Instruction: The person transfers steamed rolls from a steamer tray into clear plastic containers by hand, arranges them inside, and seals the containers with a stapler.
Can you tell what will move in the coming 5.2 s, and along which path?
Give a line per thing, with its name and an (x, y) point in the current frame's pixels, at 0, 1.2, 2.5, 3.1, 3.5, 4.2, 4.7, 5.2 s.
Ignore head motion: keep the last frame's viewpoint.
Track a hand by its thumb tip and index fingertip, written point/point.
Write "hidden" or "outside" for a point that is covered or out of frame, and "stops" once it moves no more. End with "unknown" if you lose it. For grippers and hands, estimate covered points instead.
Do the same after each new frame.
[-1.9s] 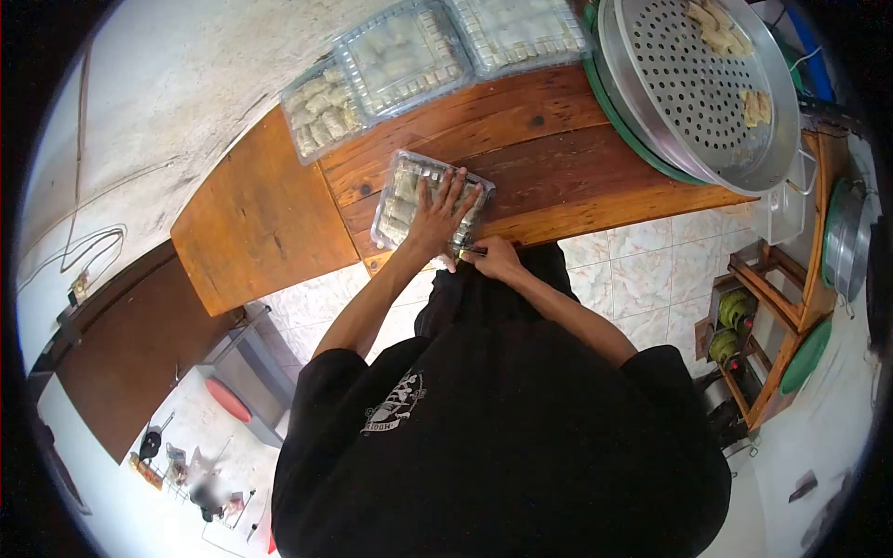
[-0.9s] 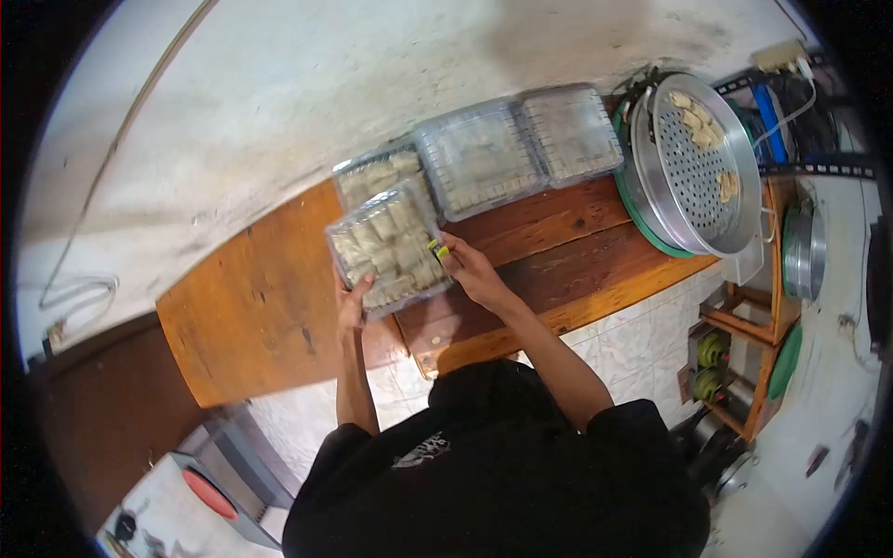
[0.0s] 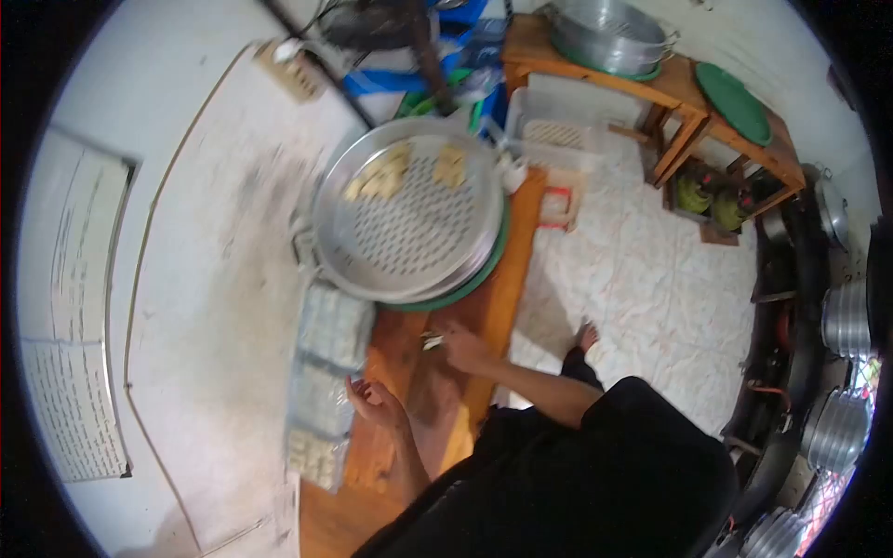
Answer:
small metal stapler: (431, 340) hidden (443, 325) stops
clear hinged plastic container: hidden outside (425, 423) (414, 382) (427, 385) stops
bunch of steamed rolls: hidden hidden hidden hidden hidden (348, 188) (342, 184) (385, 201)
left hand: (370, 382)/(348, 378) outside (451, 362)/(438, 369) (429, 332)/(413, 333) (375, 199)/(374, 175) (380, 197)/(375, 171) (355, 190)/(342, 179) (399, 208)/(391, 196)
right hand: (451, 351)/(440, 328) (690, 215)/(691, 219) (593, 106)/(589, 100) (396, 177)/(389, 170) (392, 198)/(378, 181) (399, 197)/(381, 186) (402, 201)/(396, 186) (374, 173)/(366, 163)

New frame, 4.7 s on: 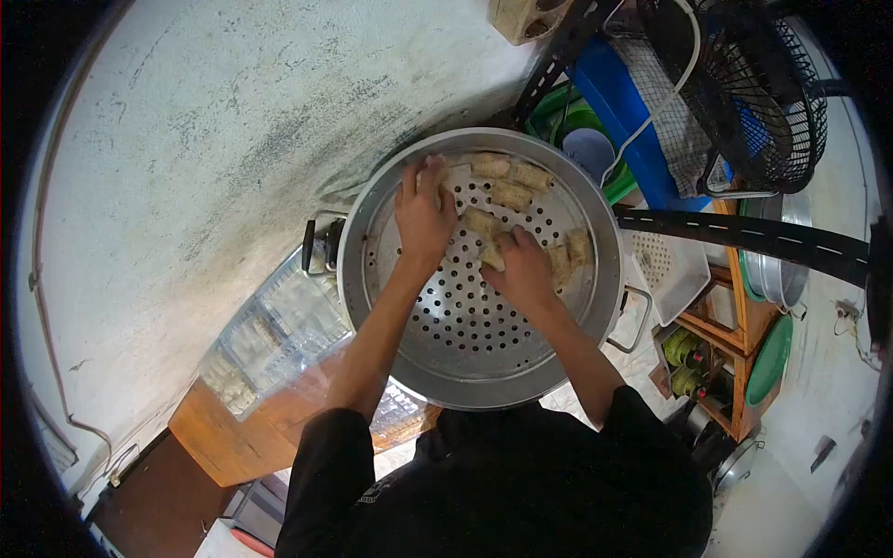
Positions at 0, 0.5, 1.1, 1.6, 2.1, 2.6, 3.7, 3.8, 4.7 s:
bunch of steamed rolls: (435, 173) (468, 229) (388, 378) (385, 401) (382, 417) (380, 429) hidden hidden hidden
bunch of steamed rolls: (491, 165) (491, 165) (443, 171) (388, 435) (387, 428) (405, 418) hidden hidden hidden
bunch of steamed rolls: hidden hidden hidden (480, 186) (480, 186) (480, 186) (498, 168) (501, 174) (381, 431)
bunch of steamed rolls: hidden hidden hidden (513, 196) (513, 196) (513, 196) (519, 187) (516, 194) (501, 214)
left hand: (446, 201)/(440, 166) (476, 258)/(480, 233) (388, 388)/(382, 373) (391, 430)/(384, 422) (390, 438)/(369, 427) (398, 438)/(379, 427) (492, 199)/(499, 155) (491, 198)/(495, 157) (389, 436)/(372, 427)
right hand: (489, 271)/(498, 242) (490, 212)/(492, 186) (443, 180)/(443, 167) (389, 440)/(391, 427) (387, 440)/(392, 424) (405, 423)/(402, 408) (533, 200)/(525, 170) (533, 203)/(525, 174) (493, 227)/(496, 205)

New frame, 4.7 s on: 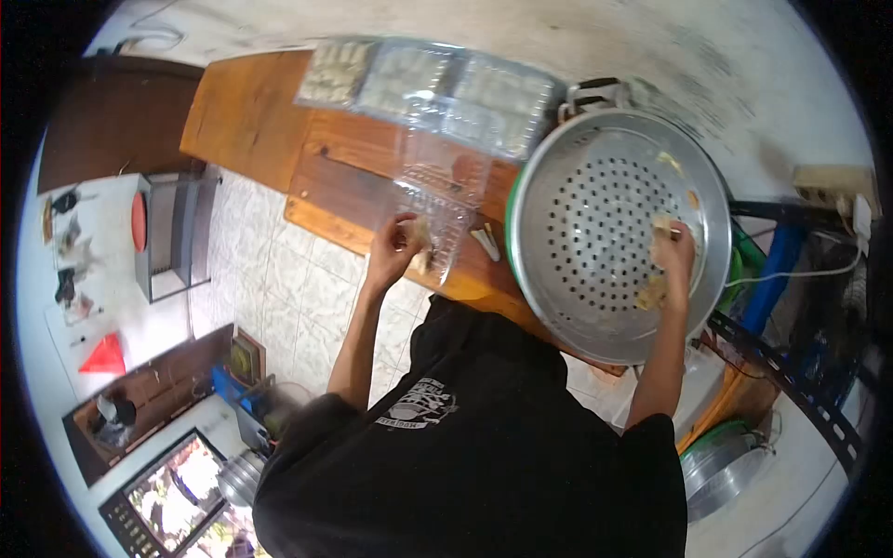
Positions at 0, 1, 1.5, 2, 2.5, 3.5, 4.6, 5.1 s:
bunch of steamed rolls: (416, 233) (421, 264) stops
bunch of steamed rolls: (661, 229) (408, 220) (434, 222) (403, 202) stops
steamed roll: (646, 296) (646, 296) (646, 296) (646, 296) (654, 289) (652, 306) (423, 234) (409, 226)
steamed roll: (664, 297) (664, 297) (664, 297) (664, 297) (664, 302) (663, 311) (448, 223) (418, 208)
left hand: (426, 242)/(423, 220) (422, 285)/(420, 262) (402, 239)/(405, 221) (399, 237)/(399, 221) (525, 266)/(533, 237) (652, 310)/(658, 299) (418, 234)/(417, 222) (406, 236)/(405, 222)
right hand: (654, 228)/(665, 222) (399, 226)/(411, 211) (418, 228)/(427, 213) (397, 214)/(395, 203) (648, 301)/(667, 283) (668, 314)/(671, 305) (446, 223)/(456, 215) (422, 214)/(428, 200)

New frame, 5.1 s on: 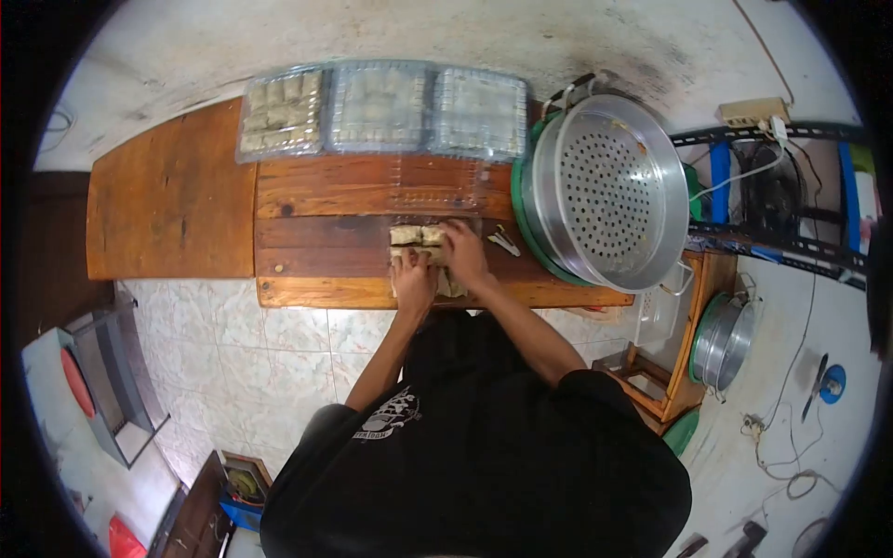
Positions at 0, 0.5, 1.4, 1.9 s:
perforated metal steamer tray: (619, 193) (621, 193) (754, 364) (741, 348)
left hand: (433, 267)/(426, 254) (573, 181)/(564, 178) (704, 337)/(707, 327) (649, 322)/(646, 313)
right hand: (446, 238)/(446, 222) (623, 275)/(627, 275) (731, 399)/(731, 401) (723, 383)/(722, 386)

